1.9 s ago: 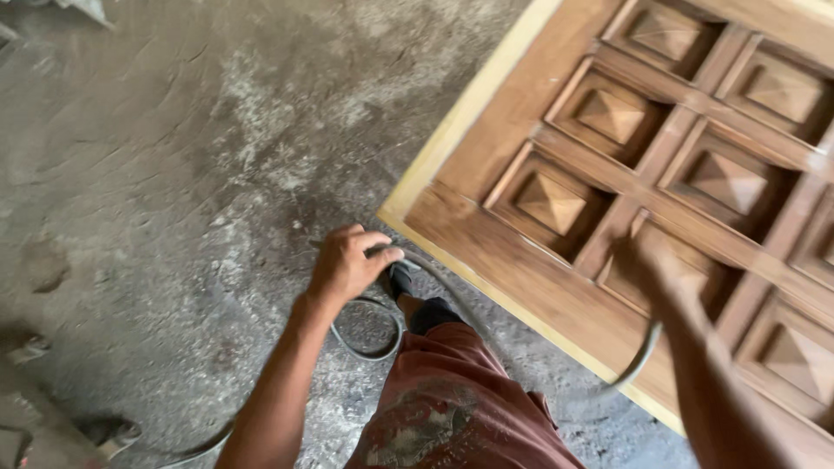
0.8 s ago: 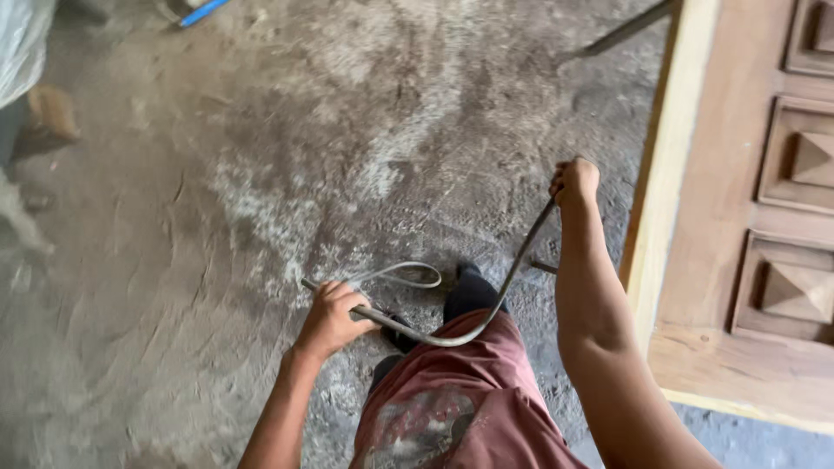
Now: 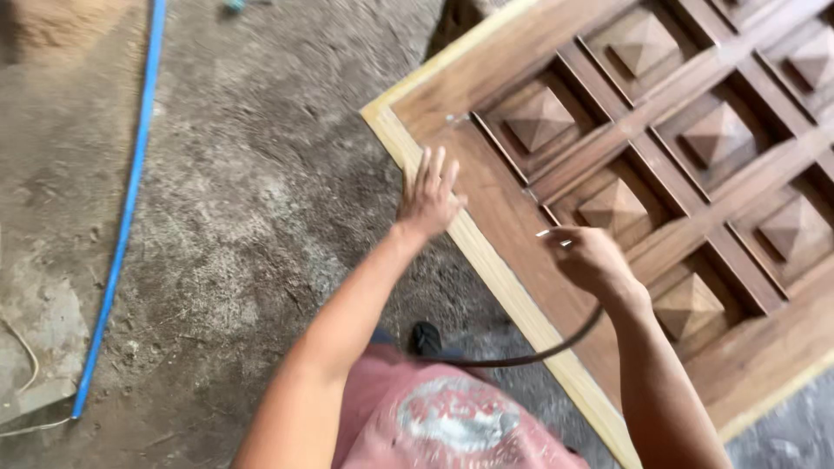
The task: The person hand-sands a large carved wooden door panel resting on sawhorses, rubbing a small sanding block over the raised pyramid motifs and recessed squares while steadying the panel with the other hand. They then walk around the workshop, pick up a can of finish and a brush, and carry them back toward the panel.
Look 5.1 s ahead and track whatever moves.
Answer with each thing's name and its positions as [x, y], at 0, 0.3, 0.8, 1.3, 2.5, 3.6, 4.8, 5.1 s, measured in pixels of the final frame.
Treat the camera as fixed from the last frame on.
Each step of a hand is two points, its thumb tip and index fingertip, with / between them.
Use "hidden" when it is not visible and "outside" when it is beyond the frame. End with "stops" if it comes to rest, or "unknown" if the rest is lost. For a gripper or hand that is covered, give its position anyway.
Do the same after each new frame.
grey air hose: [534, 357] [496, 314] [476, 263] [507, 346] outside [367, 87] outside outside
left hand: [469, 197]/[455, 154] [506, 131]/[507, 82] [538, 103]/[542, 52] [532, 115]/[536, 69] [556, 251]/[579, 201] outside outside outside
right hand: [585, 231]/[578, 224] [577, 204]/[573, 201] [646, 89]/[641, 117] [735, 256]/[775, 303] [691, 340]/[672, 367] [402, 37]/[415, 51] outside outside/[492, 14]

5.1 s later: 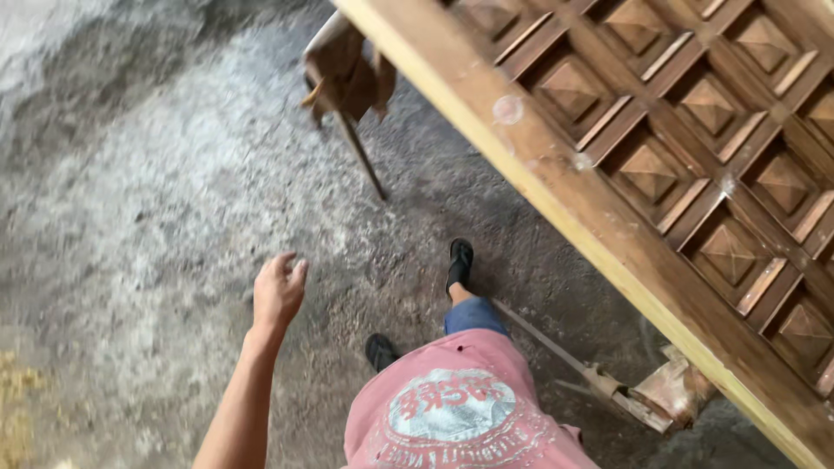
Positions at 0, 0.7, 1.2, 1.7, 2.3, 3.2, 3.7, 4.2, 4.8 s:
grey air hose: [547, 344] [768, 113] [739, 132] outside outside outside outside outside outside
left hand: [309, 260]/[296, 250] [476, 37]/[454, 6] [470, 47]/[448, 19] [503, 59]/[487, 26] [641, 422]/[657, 404] outside outside outside outside
right hand: [634, 377]/[643, 394] outside outside [742, 283]/[750, 311] outside outside outside outside outside

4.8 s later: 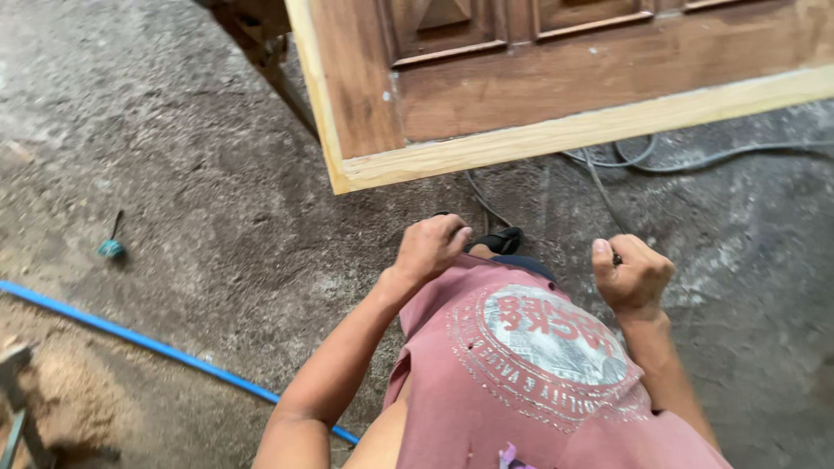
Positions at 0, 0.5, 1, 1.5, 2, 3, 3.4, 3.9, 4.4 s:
grey air hose: [597, 182] [593, 188] [627, 186] [669, 195] [787, 198] outside outside outside outside
left hand: [469, 230]/[464, 231] [472, 232]/[468, 232] [504, 227]/[499, 225] [663, 226]/[649, 221] [735, 218]/[715, 214] outside outside outside outside
right hand: [604, 239]/[612, 254] [605, 251]/[612, 267] [653, 259]/[652, 276] [778, 275]/[761, 277] outside outside outside outside outside

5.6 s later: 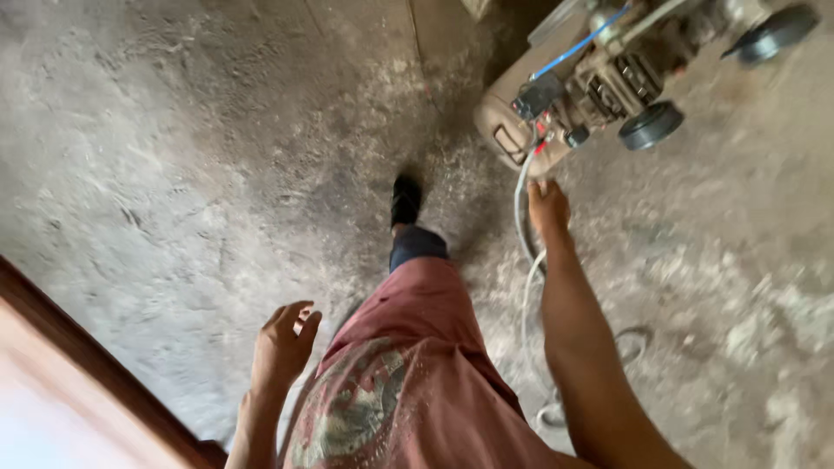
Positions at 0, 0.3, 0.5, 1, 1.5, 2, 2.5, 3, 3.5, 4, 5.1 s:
grey air hose: [529, 306] [565, 314] stops
left hand: [316, 315]/[311, 302] [294, 264]/[289, 255] [293, 236]/[288, 224] [271, 213]/[265, 201] [269, 198]/[265, 188] [166, 131]/[164, 122] outside outside outside [343, 368]/[346, 347] outside
right hand: [523, 165]/[537, 170] [511, 143]/[523, 151] [531, 151]/[550, 163] [546, 150]/[551, 164] [548, 153]/[563, 166] [399, 126]/[408, 134] outside outside outside [41, 331]/[51, 336] outside

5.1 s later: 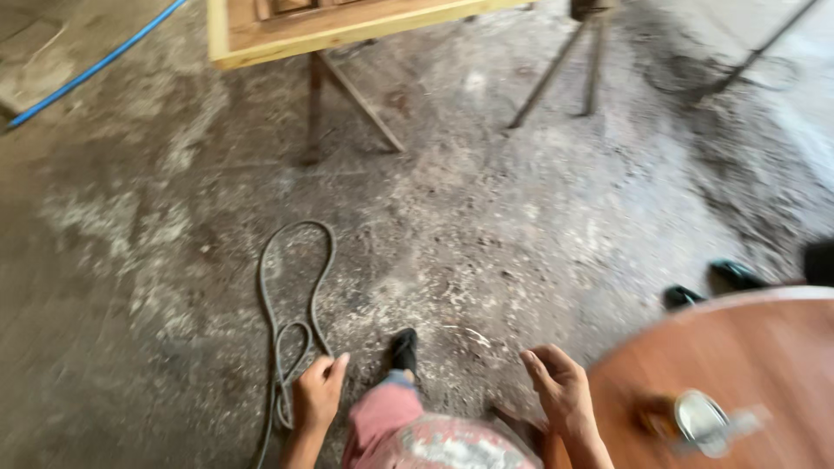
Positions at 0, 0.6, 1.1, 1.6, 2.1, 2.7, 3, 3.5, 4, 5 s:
left hand: [345, 355]/[335, 367] [389, 171]/[387, 175] [418, 103]/[415, 100] outside outside outside outside outside outside outside
right hand: [527, 357]/[525, 363] [515, 201]/[517, 211] [563, 35]/[566, 33] outside outside outside outside outside outside outside

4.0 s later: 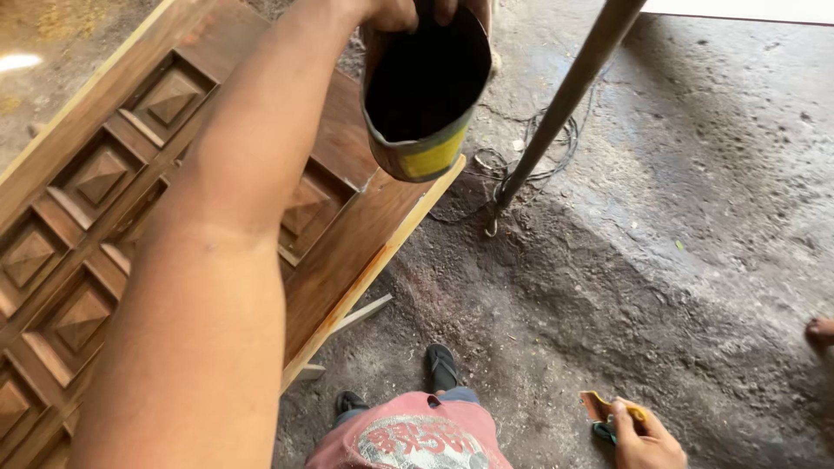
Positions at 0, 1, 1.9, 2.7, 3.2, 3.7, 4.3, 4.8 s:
open can with yellow label: [424, 94] outside outside outside outside outside outside outside
yellow-handled paintbrush: [612, 408] outside outside outside outside outside outside outside
left hand: [378, 39]/[379, 26] outside outside outside outside outside outside outside
right hand: [617, 398]/[622, 392] outside outside outside outside outside outside outside

